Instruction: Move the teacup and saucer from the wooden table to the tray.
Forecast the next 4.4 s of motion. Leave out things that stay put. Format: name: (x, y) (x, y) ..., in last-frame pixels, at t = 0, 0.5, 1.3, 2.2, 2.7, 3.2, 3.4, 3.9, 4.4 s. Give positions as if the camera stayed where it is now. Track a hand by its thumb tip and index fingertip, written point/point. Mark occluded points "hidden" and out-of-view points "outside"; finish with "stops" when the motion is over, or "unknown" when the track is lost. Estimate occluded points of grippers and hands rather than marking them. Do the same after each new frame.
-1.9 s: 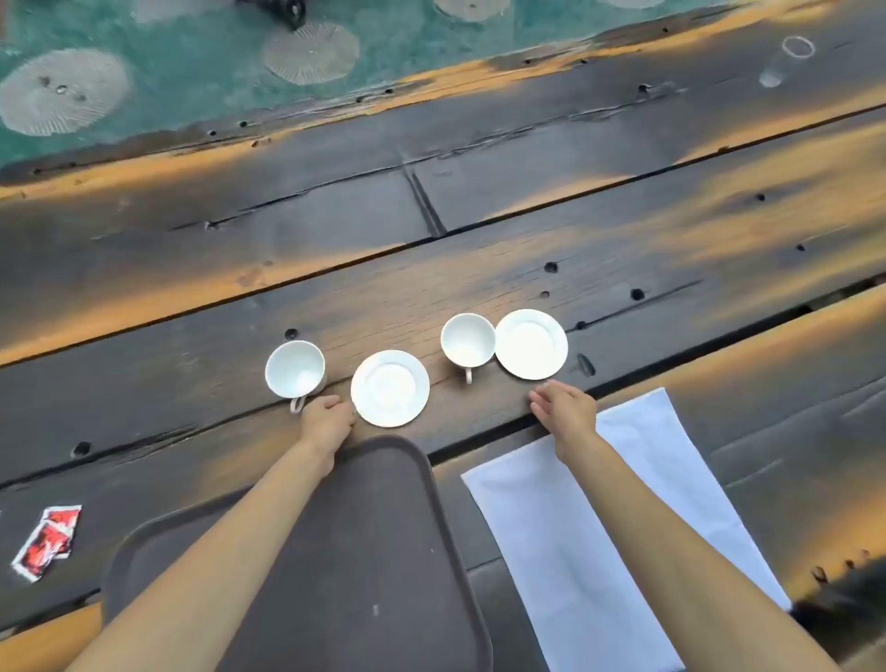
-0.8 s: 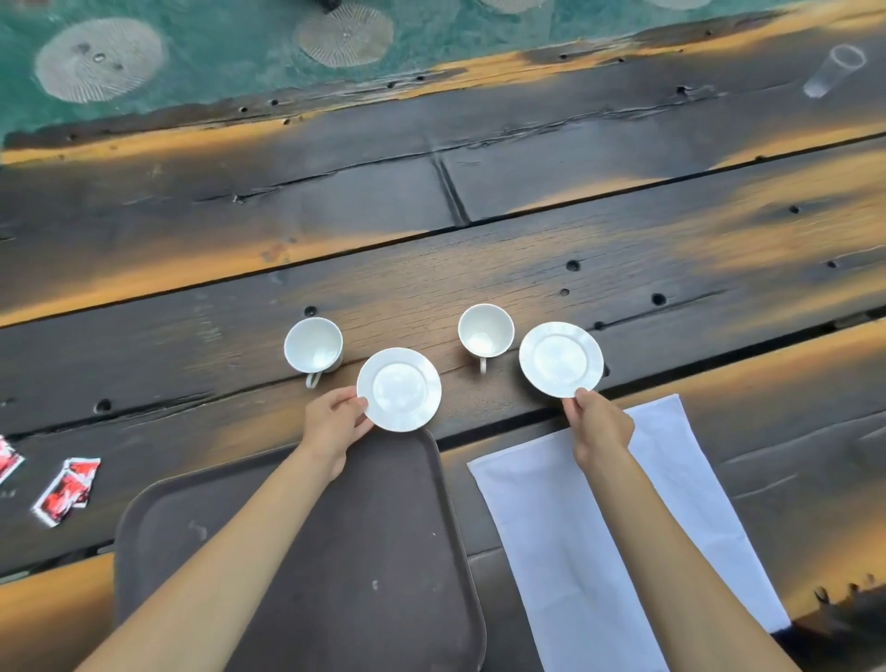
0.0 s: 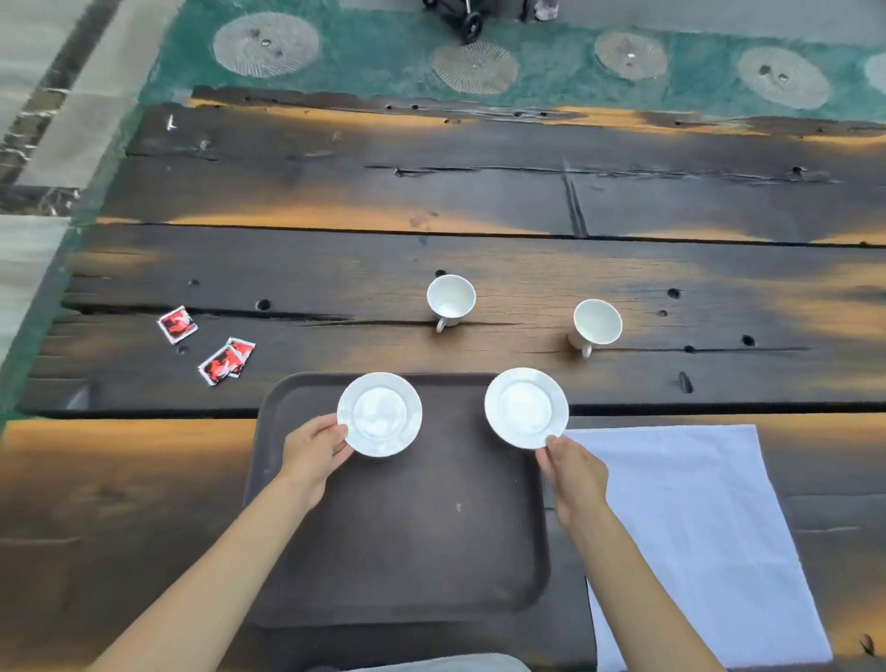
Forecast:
white saucer: (379, 414) (323, 433) stops
white saucer: (526, 407) (422, 418) (414, 418) stops
white teacup: (451, 299) (451, 299) (451, 299) (449, 298) (439, 306) (345, 354) (320, 388) (314, 427) (314, 429)
white teacup: (595, 324) (595, 324) (595, 324) (596, 324) (583, 331) (498, 359) (459, 376) (422, 409) (421, 409)
left hand: (341, 431)/(345, 419) (283, 451)/(287, 439) (316, 421)/(303, 411) (441, 323)/(447, 330) (424, 331)/(431, 334) (331, 390)/(344, 389) (307, 427)/(319, 426) (297, 466)/(310, 463) (302, 474)/(308, 459)
right hand: (547, 443)/(546, 439) (450, 442)/(448, 441) (470, 422)/(465, 417) (588, 350)/(578, 353) (573, 362)/(567, 359) (495, 395)/(486, 392) (459, 414)/(451, 411) (428, 447)/(417, 447) (425, 447)/(416, 448)

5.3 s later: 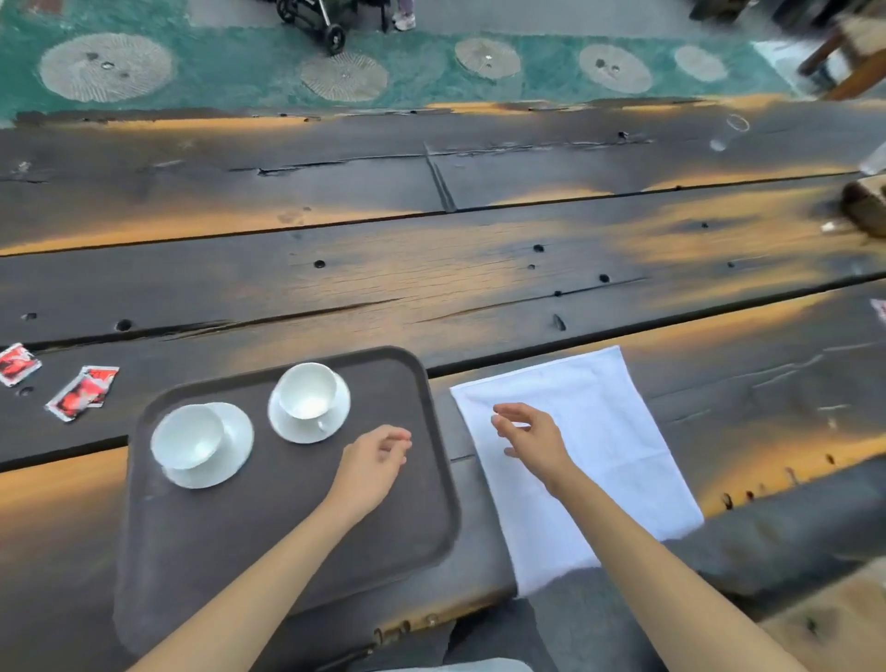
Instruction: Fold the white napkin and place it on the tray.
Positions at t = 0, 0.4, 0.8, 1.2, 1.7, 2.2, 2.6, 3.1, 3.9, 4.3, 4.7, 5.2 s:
white cloth napkin: (574, 464) (573, 461) (571, 460) (576, 412) (602, 419) (601, 446) (589, 458) (593, 457) (582, 446) (580, 438) stops
left hand: (400, 444)/(411, 441) (479, 398)/(462, 384) (463, 400)/(468, 398) (464, 327)/(464, 327) (506, 394)/(508, 388) (540, 525)/(551, 516) (535, 565)/(547, 558) (513, 444)/(502, 447) (487, 406)/(479, 410) (484, 395)/(481, 397) (502, 397)/(491, 380) (525, 418)/(504, 390)
right hand: (497, 416)/(495, 409) (618, 371)/(614, 357) (619, 356)/(614, 357) (624, 298)/(617, 301) (680, 343)/(669, 341) (722, 445)/(709, 439) (711, 480)/(698, 476) (672, 416)/(666, 408) (646, 376)/(641, 374) (651, 373)/(643, 374) (639, 381)/(631, 368) (626, 403)/(625, 375)

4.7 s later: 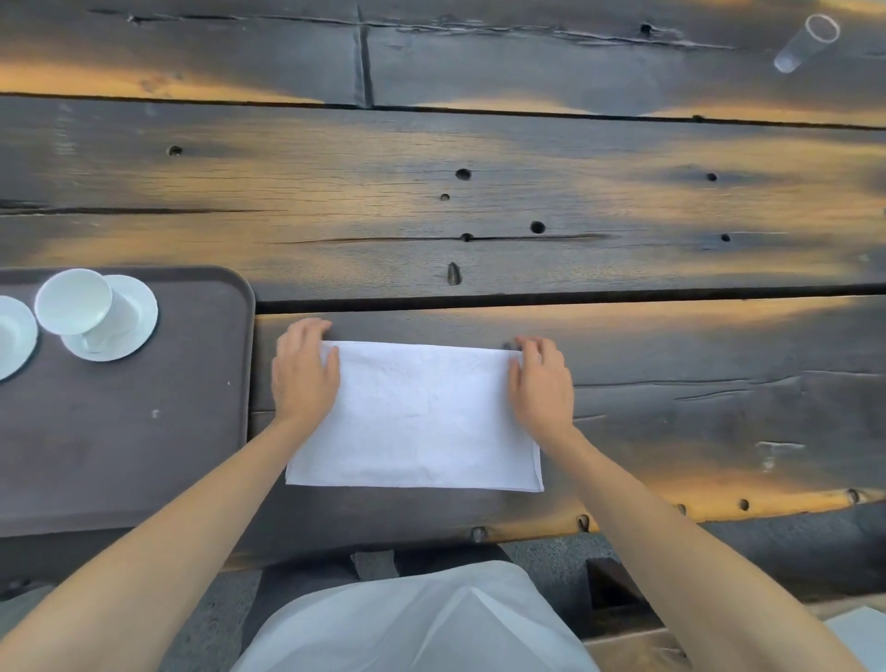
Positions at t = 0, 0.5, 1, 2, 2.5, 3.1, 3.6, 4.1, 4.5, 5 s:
white cloth napkin: (418, 416) (421, 415) (421, 415) (422, 364) (379, 338) (385, 384) (389, 397) stops
left hand: (330, 352)/(326, 328) (363, 381)/(353, 343) (450, 370)/(458, 337) (412, 252)/(407, 254) (304, 242)/(310, 242) (310, 435)/(323, 425) (314, 467)/(326, 459) (368, 383)/(361, 348) (350, 392)/(333, 351) (335, 387)/(327, 336)
right hand: (518, 365)/(519, 346) (498, 387)/(514, 353) (510, 454)/(552, 422) (517, 299)/(522, 292) (431, 238)/(434, 240) (457, 405)/(461, 401) (453, 448)/(457, 446) (379, 383)/(379, 345) (419, 374)/(433, 332) (426, 384)/(427, 321)

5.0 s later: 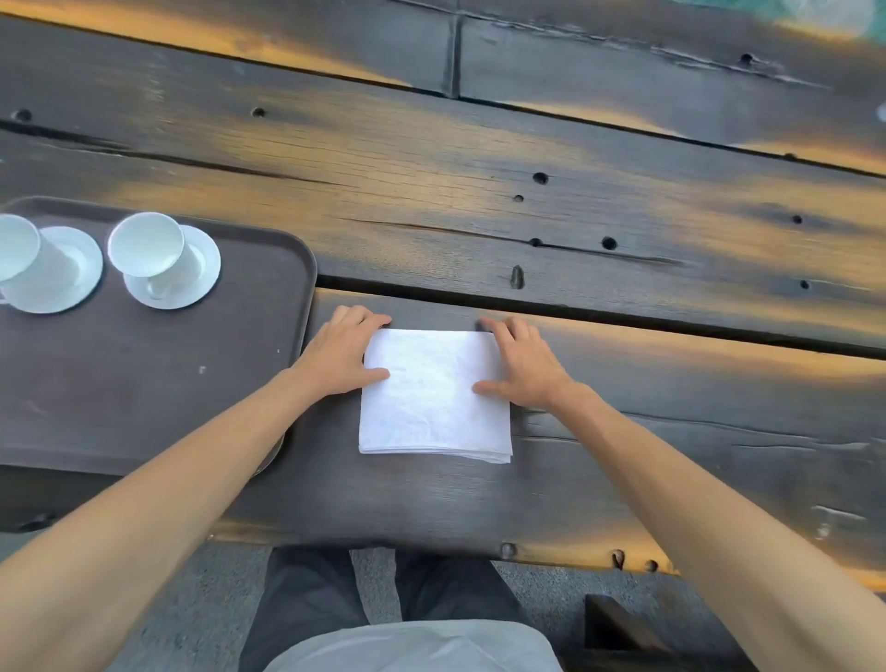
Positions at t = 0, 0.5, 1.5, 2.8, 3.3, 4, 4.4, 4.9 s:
white cloth napkin: (435, 394) (434, 397) (436, 427) (441, 387) (357, 359) (119, 389) (103, 396) (119, 405)
left hand: (386, 372)/(384, 320) (372, 351)/(370, 347) (370, 467)/(378, 443) (358, 397)/(358, 364) (229, 365)/(222, 364) outside outside outside
right hand: (477, 385)/(486, 321) (495, 358)/(493, 348) (494, 470)/(484, 444) (502, 401)/(524, 362) (435, 376)/(435, 366) (140, 379)/(147, 377) (117, 400)/(124, 400) (76, 349)/(92, 352)

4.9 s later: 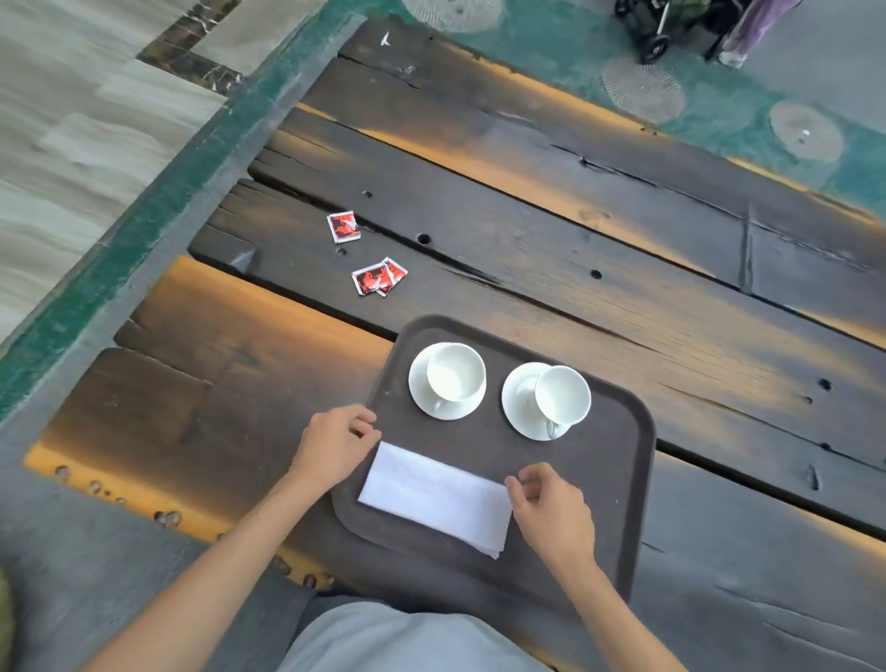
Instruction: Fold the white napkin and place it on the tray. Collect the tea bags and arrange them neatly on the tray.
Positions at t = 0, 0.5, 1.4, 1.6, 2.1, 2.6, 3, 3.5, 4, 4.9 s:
red and white tea bag: (343, 226) (343, 226) (353, 230) (345, 243) (332, 258) (327, 270) (341, 263) (338, 279) (339, 289) (511, 487)
red and white tea bag: (371, 278) (371, 278) (371, 278) (371, 278) (372, 278) (367, 267) (348, 266) (344, 282) (347, 289) (525, 493)
red and white tea bag: (390, 274) (390, 274) (390, 274) (390, 274) (390, 274) (390, 274) (390, 274) (387, 285) (384, 280) (544, 500)
left hand: (377, 432)/(375, 424) (316, 256)/(323, 258) (299, 249)/(321, 251) (314, 243)/(329, 242) (322, 261)/(324, 255) (318, 274)/(317, 269) (342, 271)/(338, 263) (339, 288)/(333, 279) (345, 299)/(339, 285) (517, 495)/(517, 476)
right hand: (513, 480)/(519, 484) (436, 258)/(439, 269) (350, 231)/(351, 226) (343, 240)/(341, 224) (361, 271)/(361, 255) (366, 255)/(369, 258) (358, 252)/(362, 255) (384, 297)/(384, 271) (378, 280)/(389, 265) (534, 497)/(537, 482)

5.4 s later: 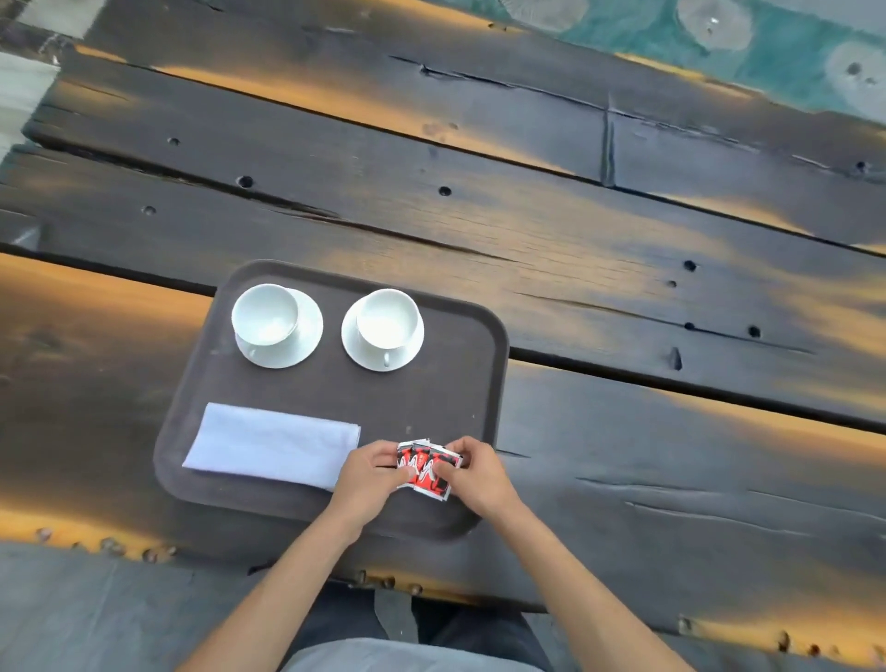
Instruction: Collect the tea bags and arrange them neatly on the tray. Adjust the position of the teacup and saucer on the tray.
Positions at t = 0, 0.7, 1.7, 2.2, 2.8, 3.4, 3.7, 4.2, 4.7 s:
white saucer: (382, 333) (382, 333) (382, 333) (382, 333) (393, 337) (432, 349) (440, 350) (443, 341) (443, 341)
white teacup: (388, 320) (388, 320) (388, 320) (388, 320) (400, 327) (443, 343) (451, 345) (455, 336) (452, 333)
left hand: (412, 473)/(411, 457) (410, 472)/(407, 434) (357, 419)/(356, 402) (341, 361)/(336, 345) (355, 349)/(352, 337) (392, 354)/(389, 343) (401, 358)/(397, 346) (438, 370)/(434, 316) (436, 366)/(430, 315)
right hand: (436, 467)/(441, 462) (438, 465)/(445, 440) (452, 432)/(451, 426) (434, 365)/(425, 366) (430, 353)/(426, 355) (468, 378)/(458, 380) (476, 377)/(467, 381) (454, 374)/(478, 336) (452, 369)/(477, 331)

